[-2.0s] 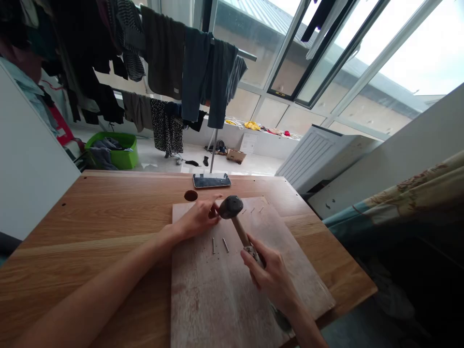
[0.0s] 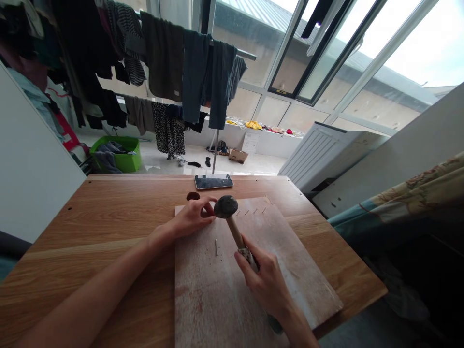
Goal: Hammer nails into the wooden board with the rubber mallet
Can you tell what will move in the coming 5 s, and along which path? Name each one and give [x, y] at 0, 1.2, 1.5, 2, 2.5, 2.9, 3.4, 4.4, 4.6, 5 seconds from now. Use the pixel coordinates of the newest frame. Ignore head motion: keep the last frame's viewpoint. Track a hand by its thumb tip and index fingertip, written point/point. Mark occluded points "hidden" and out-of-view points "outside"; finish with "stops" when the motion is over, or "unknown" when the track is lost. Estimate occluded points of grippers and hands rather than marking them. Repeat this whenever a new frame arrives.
rubber mallet: [244, 251] [258, 263] [249, 258] [234, 255] [279, 270] [258, 262] stops
wooden board: [240, 273] [240, 273] [240, 273] [240, 273] [240, 273] [239, 268] [291, 253] [240, 260] stops
metal nail: [216, 247] [203, 218] [202, 218] [203, 219] [204, 219] [204, 219] [204, 219] [204, 219] hidden hidden
left hand: [213, 217]/[218, 204] [206, 219]/[208, 219] [202, 218]/[206, 217] [200, 219]/[207, 209] [206, 221]/[209, 202] [167, 279]/[194, 225] [246, 256]/[257, 236] [212, 214]/[213, 204] [212, 209]/[215, 204] [220, 207]/[224, 206]
right hand: [236, 252]/[234, 237] [252, 261]/[244, 255] [243, 258]/[236, 247] [227, 257]/[222, 242] [277, 264]/[265, 263] [297, 274]/[297, 256] [350, 253]/[354, 246] [277, 206]/[270, 203] [264, 203]/[260, 206] [255, 205]/[252, 211]

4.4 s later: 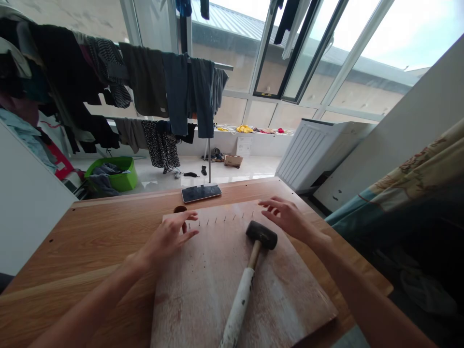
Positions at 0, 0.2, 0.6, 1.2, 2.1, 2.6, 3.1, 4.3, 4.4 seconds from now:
wooden board: [232, 276] [232, 276] [232, 276] [232, 276] [232, 276] [231, 278] [125, 306] [235, 275] [235, 275]
left hand: [197, 228]/[198, 217] [197, 223]/[201, 216] [205, 220]/[211, 218] [208, 223]/[213, 217] [196, 256]/[221, 244] [167, 318]/[185, 296] outside [252, 322]/[249, 298] [251, 321]/[249, 317]
right hand: [264, 211]/[257, 208] [252, 209]/[249, 212] [243, 213]/[241, 219] [227, 217]/[227, 224] [232, 248]/[220, 244] [299, 268]/[293, 252] [218, 310]/[208, 278] [306, 292]/[299, 270] [308, 285]/[302, 268]

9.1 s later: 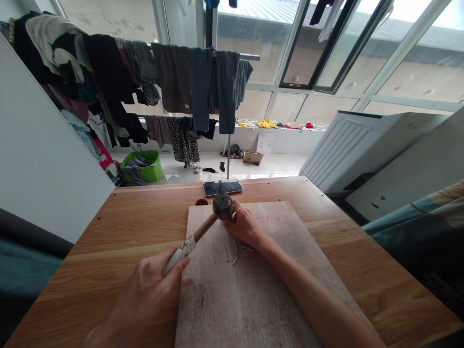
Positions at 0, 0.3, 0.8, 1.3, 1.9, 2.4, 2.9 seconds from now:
rubber mallet: [188, 245] [189, 244] [180, 242] [181, 242] [200, 244] [194, 241] [191, 240]
left hand: [188, 259]/[189, 258] [188, 259]/[190, 258] [179, 257]/[178, 252] [180, 256]/[180, 252] [196, 257]/[197, 257] [192, 256]/[192, 251] [190, 253]/[191, 249]
right hand: [226, 220]/[224, 209] [226, 221]/[222, 208] [235, 242]/[231, 250] [234, 218]/[232, 218] [236, 223]/[232, 207] [252, 243]/[243, 236] [243, 216]/[241, 215]

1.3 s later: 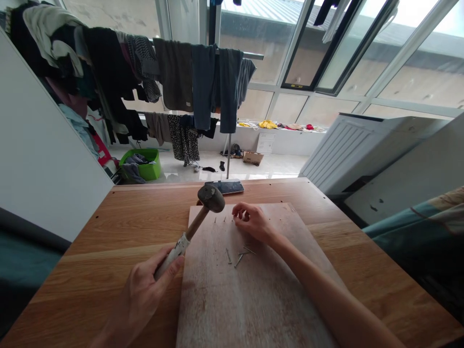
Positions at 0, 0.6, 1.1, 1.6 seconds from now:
rubber mallet: [183, 243] [202, 246] [196, 242] [193, 242]
left hand: [181, 258]/[181, 253] [199, 259]/[199, 259] [195, 258]/[194, 253] [192, 255]/[192, 250]
right hand: [237, 219]/[235, 219] [238, 224]/[235, 208] [255, 245]/[246, 238] [245, 217]/[243, 217]

